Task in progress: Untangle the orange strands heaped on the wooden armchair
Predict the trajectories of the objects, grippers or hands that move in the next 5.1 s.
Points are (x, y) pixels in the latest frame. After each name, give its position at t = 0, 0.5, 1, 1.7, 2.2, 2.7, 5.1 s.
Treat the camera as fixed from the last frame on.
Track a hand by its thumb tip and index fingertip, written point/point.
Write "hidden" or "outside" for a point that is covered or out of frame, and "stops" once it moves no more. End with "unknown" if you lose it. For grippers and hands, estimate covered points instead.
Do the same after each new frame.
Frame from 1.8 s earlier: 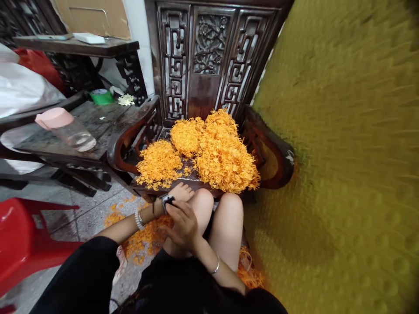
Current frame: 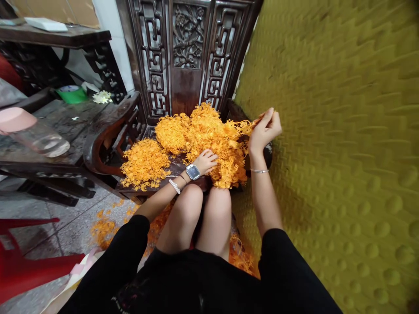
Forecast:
orange branching strand bunch: (240, 130) (289, 90) (268, 136) (221, 166) (210, 192) (221, 198) hidden
left hand: (214, 167)/(216, 165) (207, 166)/(207, 163) (210, 141)/(209, 142) (206, 146)/(207, 141) (163, 144)/(156, 137) (224, 195)/(222, 169) (149, 89)/(170, 99)
right hand: (275, 111)/(257, 113) (360, 38)/(301, 66) (322, 46)/(298, 68) (255, 144)/(235, 141) (223, 195)/(225, 199) (220, 191)/(218, 183) unknown

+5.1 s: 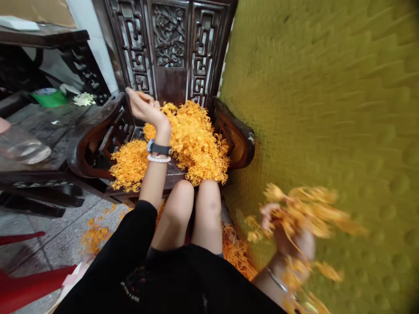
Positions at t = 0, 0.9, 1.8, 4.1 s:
orange branching strand bunch: hidden (225, 209) (245, 214) (244, 223)
left hand: (132, 87)/(155, 96) (205, 195)/(206, 199) (129, 242)/(109, 263) (134, 210)/(124, 228)

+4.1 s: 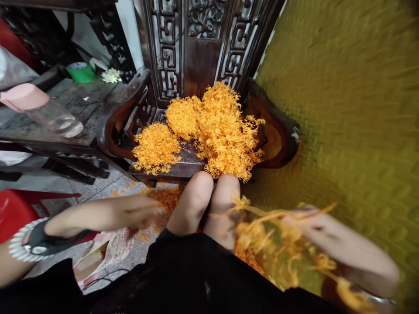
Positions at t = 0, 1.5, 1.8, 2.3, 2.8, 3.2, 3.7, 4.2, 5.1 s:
orange branching strand bunch: (278, 240) (252, 227) (247, 229) (246, 235) (280, 223) (264, 215) (253, 206) (238, 224) (220, 189)
left hand: (158, 203)/(147, 219) (199, 192)/(203, 188) (211, 205)/(214, 172) (193, 203)/(187, 204) (134, 201)/(136, 213) (158, 134)/(153, 131) (176, 144)/(169, 124) (203, 203)/(205, 204) (199, 157)/(199, 140)
right hand: (297, 216)/(302, 233) (223, 194)/(237, 215) (216, 187)/(233, 206) (216, 208)/(235, 231) (253, 202)/(270, 222) (247, 185)/(257, 202) (238, 179)/(251, 196) (224, 207)/(236, 228) (226, 154)/(206, 153)

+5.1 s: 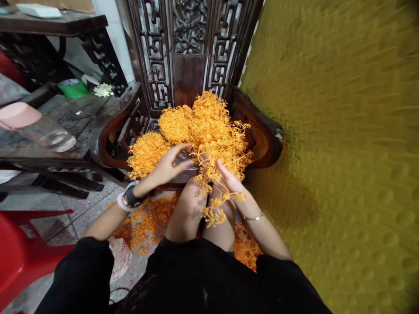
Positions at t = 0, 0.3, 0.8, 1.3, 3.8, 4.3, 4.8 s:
orange branching strand bunch: (213, 190) (209, 191) (207, 196) (202, 184) (215, 181) (201, 187) (194, 189)
left hand: (191, 161)/(190, 145) (212, 169)/(211, 162) (208, 177)/(201, 180) (201, 170)/(201, 168) (217, 178)/(211, 159) (201, 166)/(204, 168) (187, 158)/(184, 168)
right hand: (216, 156)/(198, 157) (211, 162)/(194, 162) (209, 169)/(212, 185) (211, 168)/(195, 172) unknown

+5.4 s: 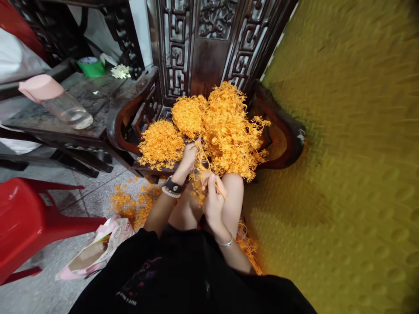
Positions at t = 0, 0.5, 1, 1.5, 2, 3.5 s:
orange branching strand bunch: (199, 173) (198, 175) (218, 176) (213, 172) (206, 176) (223, 173)
left hand: (201, 139)/(199, 151) (186, 103)/(185, 119) (165, 128)/(163, 130) (204, 133)/(216, 134) (196, 125)/(194, 123) (169, 140)/(168, 141)
right hand: (212, 177)/(206, 189) (212, 178)/(206, 194) (239, 166)/(232, 184) (229, 159)/(227, 169) (214, 170)/(215, 185) (232, 175)/(225, 174)

